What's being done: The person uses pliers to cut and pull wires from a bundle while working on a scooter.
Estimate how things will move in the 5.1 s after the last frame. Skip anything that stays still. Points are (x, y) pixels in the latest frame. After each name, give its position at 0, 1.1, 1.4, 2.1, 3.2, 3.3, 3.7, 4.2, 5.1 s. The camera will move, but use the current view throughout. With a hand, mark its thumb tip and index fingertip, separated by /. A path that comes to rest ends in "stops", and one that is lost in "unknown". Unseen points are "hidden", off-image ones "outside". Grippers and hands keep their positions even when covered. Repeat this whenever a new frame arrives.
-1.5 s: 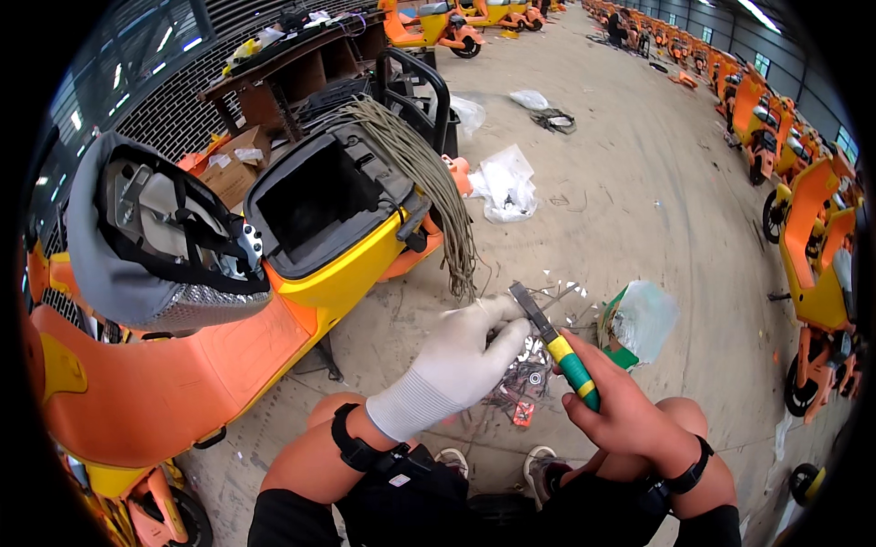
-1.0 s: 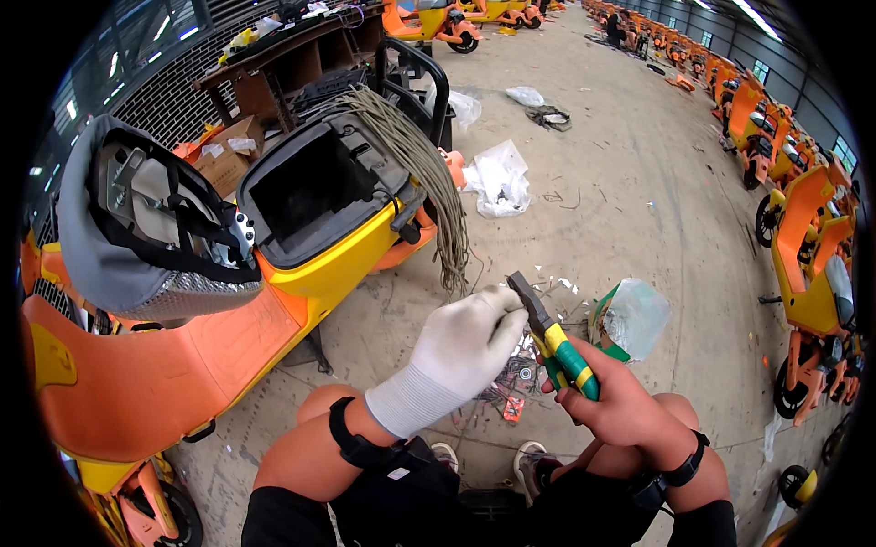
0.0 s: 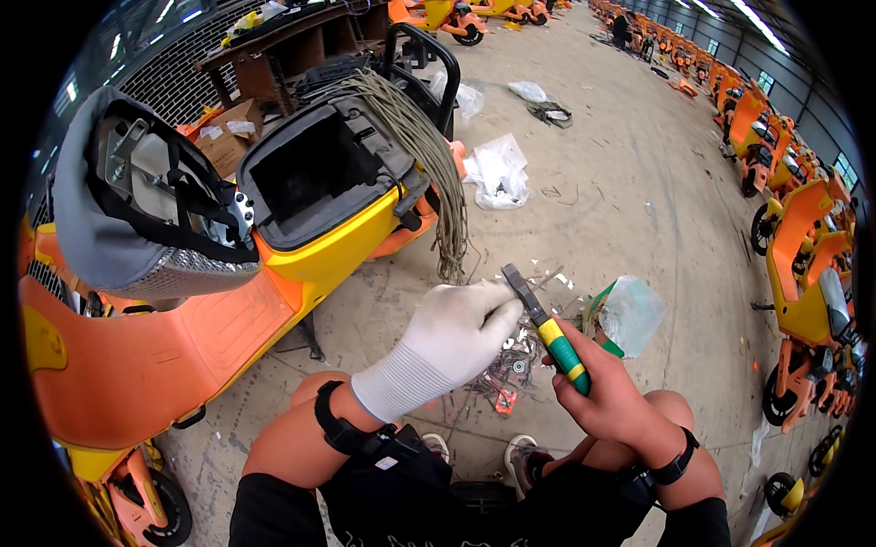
left hand: (513, 308)/(507, 314) (512, 310)/(514, 311) (510, 306)/(515, 313) (513, 307)/(508, 307) (510, 319)/(509, 312) (509, 321)/(507, 311) (510, 322)/(509, 311) (516, 308)/(527, 332) (512, 321)/(511, 308)
right hand: (560, 379)/(554, 318) (567, 404)/(551, 341) (573, 406)/(552, 338) (567, 394)/(554, 326) (561, 398)/(551, 333) (561, 398)/(552, 333) (564, 404)/(551, 334) (570, 395)/(560, 320) (571, 396)/(547, 326)

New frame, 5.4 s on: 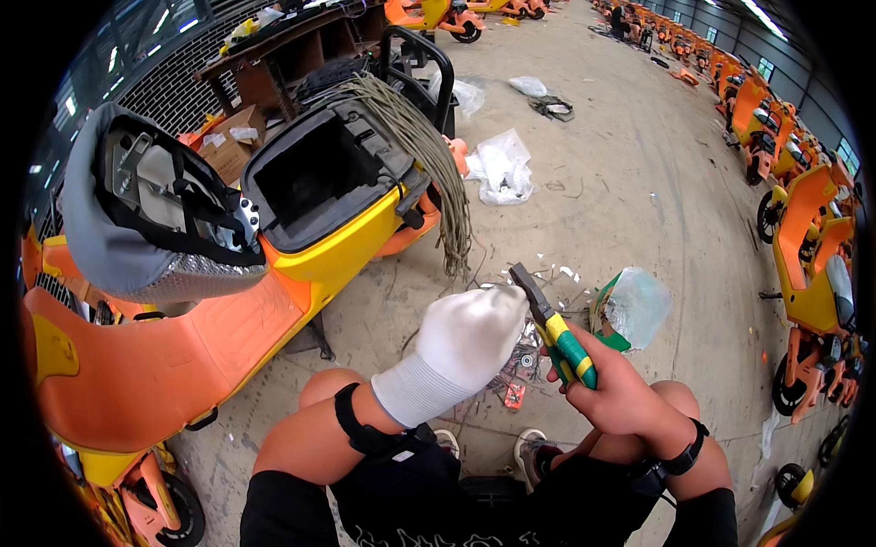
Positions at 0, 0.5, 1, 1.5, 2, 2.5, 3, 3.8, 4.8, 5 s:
left hand: (520, 310)/(509, 299) (524, 308)/(532, 337) (520, 311)/(513, 303) (519, 307)/(524, 329) (516, 307)/(511, 304) (513, 317)/(516, 303) (513, 311)/(535, 343) (513, 317)/(502, 319) (507, 311)/(502, 310) (511, 313)/(513, 303)
right hand: (575, 390)/(551, 326) (583, 379)/(567, 308) (572, 389)/(553, 322) (574, 383)/(561, 315) (566, 384)/(555, 320) (569, 399)/(552, 337) (581, 373)/(566, 310) (563, 393)/(547, 328) (566, 387)/(554, 316) (560, 396)/(550, 330)

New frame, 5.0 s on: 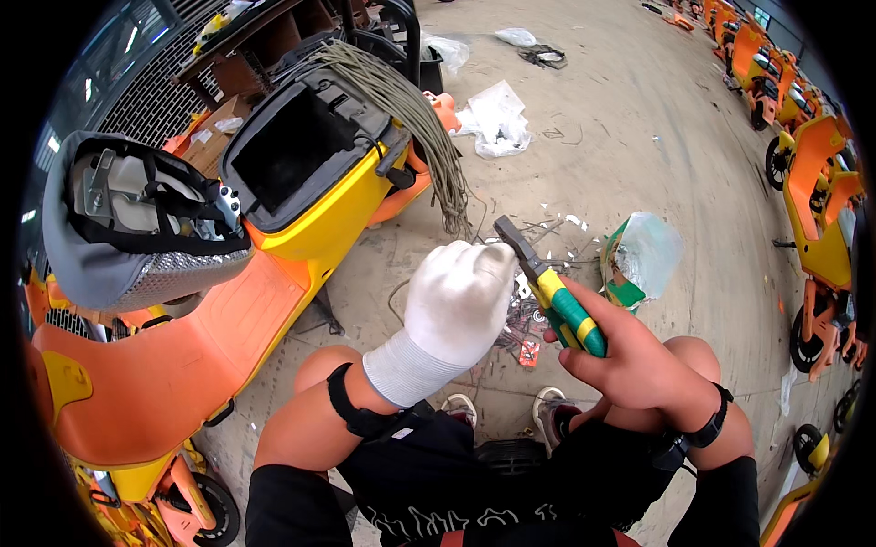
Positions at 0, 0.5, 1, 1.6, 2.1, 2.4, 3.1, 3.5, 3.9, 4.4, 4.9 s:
left hand: (504, 268)/(505, 256) (506, 253)/(510, 265) (502, 258)/(526, 280) (499, 264)/(519, 289) (510, 260)/(509, 274) (510, 257)/(508, 249) (510, 264)/(506, 254) (509, 261)/(512, 273) (500, 247)/(507, 273) (503, 248)/(508, 272) (504, 256)/(512, 285)
right hand: (566, 358)/(550, 284) (577, 342)/(558, 265) (591, 334)/(567, 256) (587, 337)/(562, 261) (583, 333)/(559, 256) (570, 343)/(556, 267) (575, 354)/(553, 284) (588, 367)/(558, 285) stops

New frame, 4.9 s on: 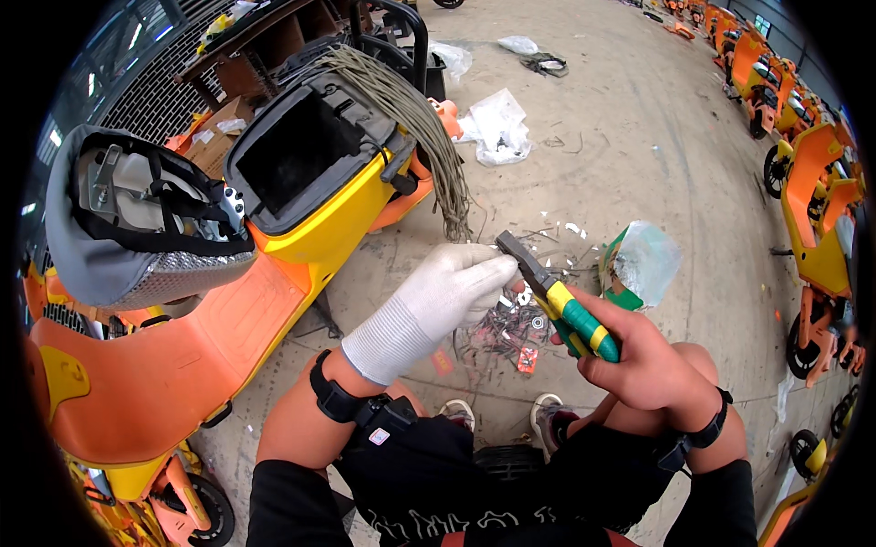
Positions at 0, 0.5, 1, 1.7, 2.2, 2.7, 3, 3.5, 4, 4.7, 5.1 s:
green and yellow pliers: (557, 298) (561, 305) (566, 305) (561, 299) (563, 306) (564, 302) (560, 316) (559, 311) (564, 309) (562, 301) (562, 302)
left hand: (510, 263)/(516, 292) (503, 263)/(513, 297) (502, 264)/(509, 300) (509, 257)/(531, 301) (511, 282)/(523, 314) (508, 265)/(537, 305) (506, 290)/(553, 360) (518, 296)/(535, 337) (522, 303)/(539, 335) (515, 280)/(519, 304) (506, 275)/(521, 303)
right hand: (587, 368)/(557, 294) (596, 382)/(555, 297) (602, 381)/(557, 295) (586, 365)/(563, 280) (598, 365)/(557, 296) (591, 358)/(562, 284) (590, 367)/(554, 293) (590, 371)/(552, 291) (591, 370)/(552, 303) (592, 367)/(553, 297) (587, 373)/(556, 292)

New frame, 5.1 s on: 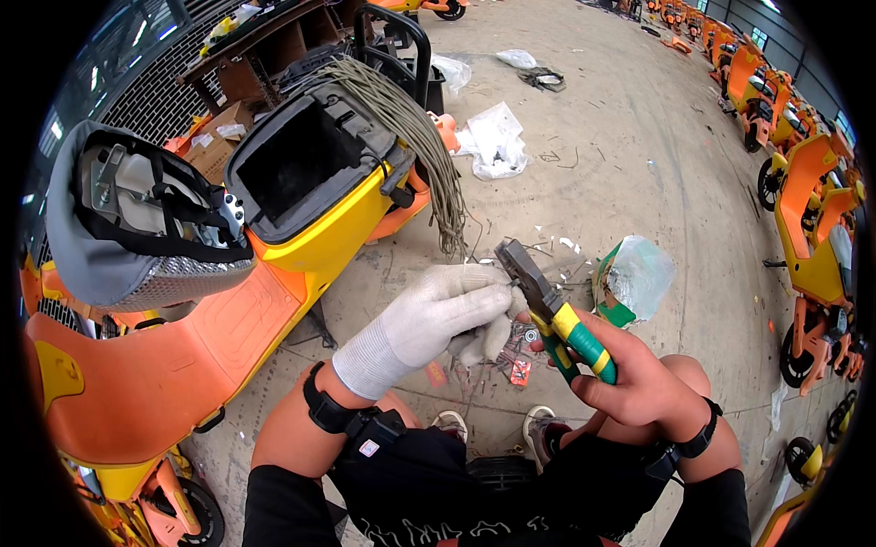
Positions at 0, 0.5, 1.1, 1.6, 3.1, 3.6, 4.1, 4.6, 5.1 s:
green and yellow pliers: (557, 316) (565, 318) (559, 318) (560, 320) (579, 380) (575, 382) (578, 426) (606, 389) (595, 390)
short grey wire piece: (515, 283) (511, 276) (509, 277) (512, 279) (542, 337) (540, 347) (539, 395) (515, 375) (492, 356)
left hand: (503, 289)/(517, 316) (503, 284)/(517, 312) (503, 288)/(512, 314) (504, 293)/(512, 319) (523, 355)/(539, 353) (531, 359)/(532, 358) (530, 403)/(544, 421) (499, 380)/(514, 394) (532, 372)/(530, 356)
right hand: (581, 385)/(551, 307) (589, 388)/(552, 328) (586, 393)/(550, 318) (574, 391)/(550, 317) (566, 415)/(533, 362) (559, 411)/(548, 395) (546, 456)/(556, 448) (574, 410)/(583, 396) (565, 419)/(570, 407)

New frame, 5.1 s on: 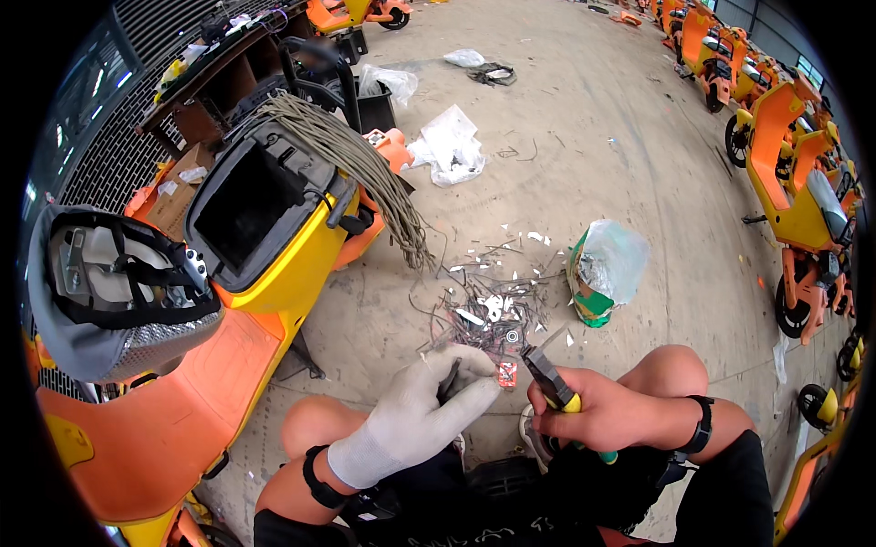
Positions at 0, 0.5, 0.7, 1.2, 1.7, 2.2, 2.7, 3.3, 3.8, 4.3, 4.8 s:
green and yellow pliers: (565, 397) (551, 397) (553, 394) (564, 360) (554, 368) (546, 372) (540, 383) stops
short grey wire piece: (449, 379) (449, 380) (433, 376) (398, 332) (448, 358) (489, 373) (501, 370) (505, 366) stops
left hand: (490, 391)/(490, 373) (488, 382)/(490, 381) (470, 370)/(476, 367) (426, 327)/(441, 313) (471, 362)/(478, 349) (494, 380)/(493, 368) (489, 366)/(503, 368) (496, 381)/(510, 382) (501, 382)/(515, 386) (497, 383)/(513, 386) (502, 382)/(510, 369)
right hand: (537, 429)/(541, 416) (528, 418)/(527, 403) (528, 410)/(528, 392) (554, 373)/(534, 339) (540, 385)/(517, 351) (513, 395)/(505, 368) (518, 410)/(495, 368) (520, 405)/(500, 360) (518, 409)/(498, 372) (510, 405)/(505, 387) (507, 399)/(508, 383)

